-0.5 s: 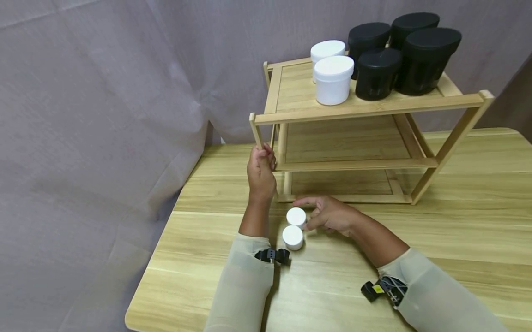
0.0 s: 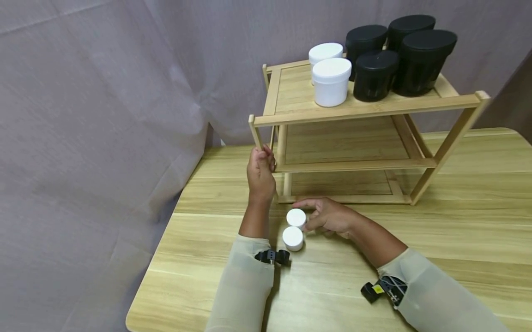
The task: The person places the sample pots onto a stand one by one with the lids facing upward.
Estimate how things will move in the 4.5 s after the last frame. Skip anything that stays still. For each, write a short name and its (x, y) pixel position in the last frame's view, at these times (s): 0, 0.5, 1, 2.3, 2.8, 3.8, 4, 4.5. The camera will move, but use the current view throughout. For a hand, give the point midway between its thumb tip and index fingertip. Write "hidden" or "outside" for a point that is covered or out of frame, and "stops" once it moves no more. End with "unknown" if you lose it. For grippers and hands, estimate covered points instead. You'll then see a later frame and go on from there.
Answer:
small white lidded pot: (296, 219) (296, 219) (299, 215) (308, 198) (310, 197) (312, 170) (312, 168) (307, 149)
right hand: (306, 217) (305, 220) (308, 213) (316, 197) (317, 196) (318, 170) (319, 168) (316, 149)

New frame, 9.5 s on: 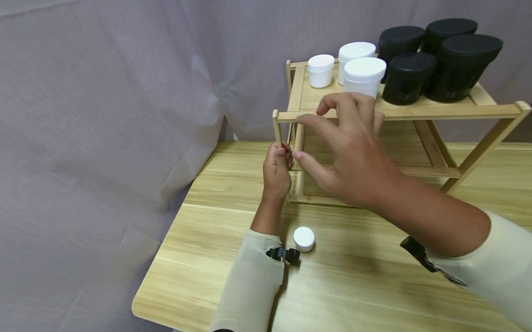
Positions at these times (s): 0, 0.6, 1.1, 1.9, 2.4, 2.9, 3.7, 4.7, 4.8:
right hand: (306, 138) (327, 170) (323, 191) (313, 208) (309, 229) (311, 235) stops

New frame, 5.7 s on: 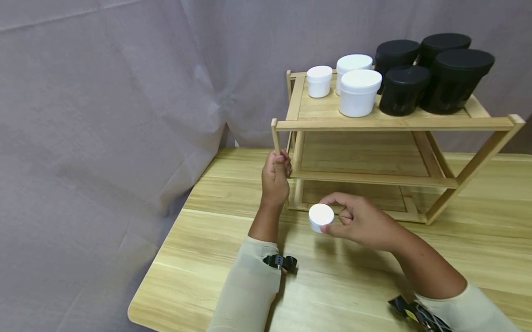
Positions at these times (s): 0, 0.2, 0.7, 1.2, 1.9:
small white lidded pot: (321, 219) (325, 213) (333, 210) (337, 202) (333, 180)
right hand: (327, 219) (331, 214) (338, 209) (343, 200) (338, 179)

